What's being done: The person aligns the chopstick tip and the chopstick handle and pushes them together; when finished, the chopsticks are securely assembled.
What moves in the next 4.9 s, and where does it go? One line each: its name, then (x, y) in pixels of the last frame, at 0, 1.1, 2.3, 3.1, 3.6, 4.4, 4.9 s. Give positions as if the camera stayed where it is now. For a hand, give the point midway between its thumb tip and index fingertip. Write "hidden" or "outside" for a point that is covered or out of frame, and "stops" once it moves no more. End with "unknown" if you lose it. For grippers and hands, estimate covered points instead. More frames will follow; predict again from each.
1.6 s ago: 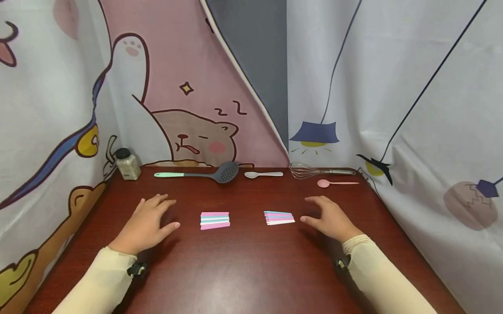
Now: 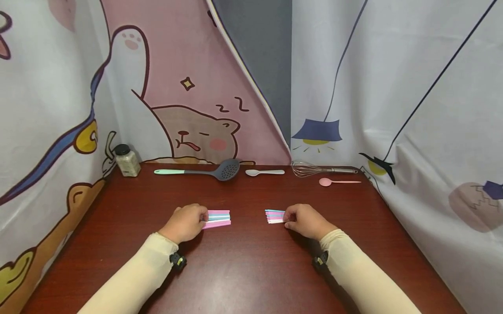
white chopstick handle: (218, 219) (218, 218) (232, 215) stops
white chopstick tip: (277, 222) (274, 218) (264, 213) (264, 215) stops
left hand: (211, 223) (210, 221) (225, 218) stops
right hand: (292, 225) (286, 222) (272, 214) (271, 216) stops

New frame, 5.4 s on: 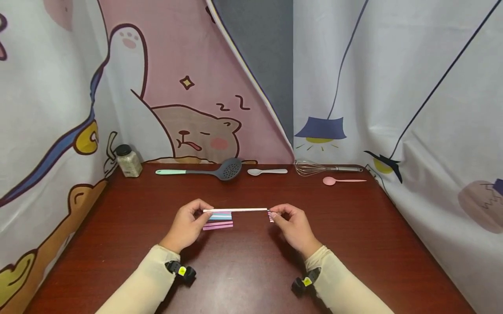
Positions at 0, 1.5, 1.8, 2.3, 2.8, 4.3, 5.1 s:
white chopstick handle: (220, 210) (187, 206) stops
white chopstick tip: (252, 209) (208, 197) stops
white chopstick handle: (219, 217) (219, 217) (219, 217) (219, 217) (217, 219) (227, 216) (234, 216)
white chopstick tip: hidden (281, 221) (281, 221) (279, 221) (279, 220) (271, 217) (268, 217)
left hand: (217, 212) (187, 209) (207, 216) (210, 219) (210, 221) (220, 218) (227, 218)
right hand: (276, 214) (290, 208) (292, 214) (292, 222) (292, 223) (284, 219) (274, 218)

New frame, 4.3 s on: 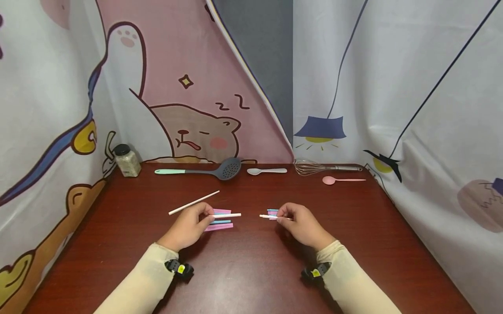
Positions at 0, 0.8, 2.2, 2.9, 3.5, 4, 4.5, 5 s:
white chopstick handle: (226, 215) (234, 216) (236, 216) (235, 218) (235, 216) (202, 199) (188, 197) (184, 204)
white chopstick tip: (271, 217) (268, 217) (271, 215) (270, 217) (269, 214) (231, 192) (210, 191) (207, 194)
left hand: (220, 218) (226, 218) (231, 218) (229, 220) (228, 219) (198, 201) (180, 201) (178, 208)
right hand: (284, 219) (274, 218) (275, 216) (274, 219) (274, 216) (287, 206) (291, 207) (291, 208)

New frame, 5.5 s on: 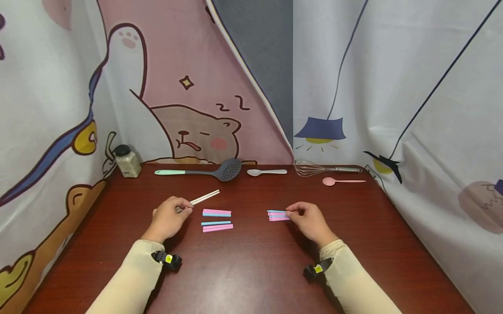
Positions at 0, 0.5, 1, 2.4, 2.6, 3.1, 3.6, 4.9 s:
blue chopstick handle: (216, 223) (216, 223) (217, 222) (227, 218) (230, 216) stops
blue chopstick tip: (279, 211) (279, 211) (282, 213) (276, 212) (267, 213) (264, 218) (266, 216) (268, 215)
left hand: (196, 208) (212, 225) (211, 227) (220, 221) (223, 219) (225, 219) stops
right hand: (293, 213) (293, 215) (295, 219) (292, 217) (282, 218) (276, 221) (278, 218) (277, 217)

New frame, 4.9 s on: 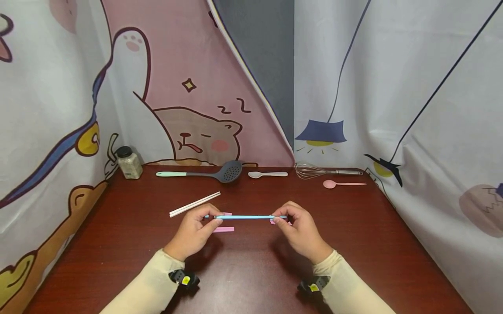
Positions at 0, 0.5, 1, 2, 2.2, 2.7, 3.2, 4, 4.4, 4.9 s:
blue chopstick handle: (234, 217) (234, 215) (195, 195) (183, 205) stops
blue chopstick tip: (269, 217) (267, 216) (223, 192) (207, 195) stops
left hand: (229, 220) (223, 216) (187, 197) (174, 209) (174, 208) (211, 219) (214, 223) (213, 224) stops
right hand: (278, 219) (277, 218) (286, 211) (292, 214) (293, 217) (294, 224) stops

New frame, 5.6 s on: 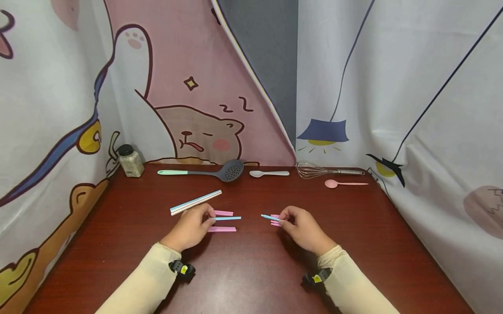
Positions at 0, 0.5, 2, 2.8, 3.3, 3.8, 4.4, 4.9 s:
blue chopstick handle: (227, 218) (238, 218) (240, 219) (190, 195) (184, 197) (185, 203) (186, 207) (183, 208)
blue chopstick tip: (273, 218) (270, 221) (274, 219) (216, 191) (207, 191) (208, 192) (210, 197) (209, 197)
left hand: (219, 220) (229, 219) (231, 222) (181, 198) (176, 199) (184, 208) (187, 210) (218, 220)
right hand: (286, 223) (279, 224) (278, 221) (284, 216) (282, 217) (283, 217) (291, 215) (296, 220)

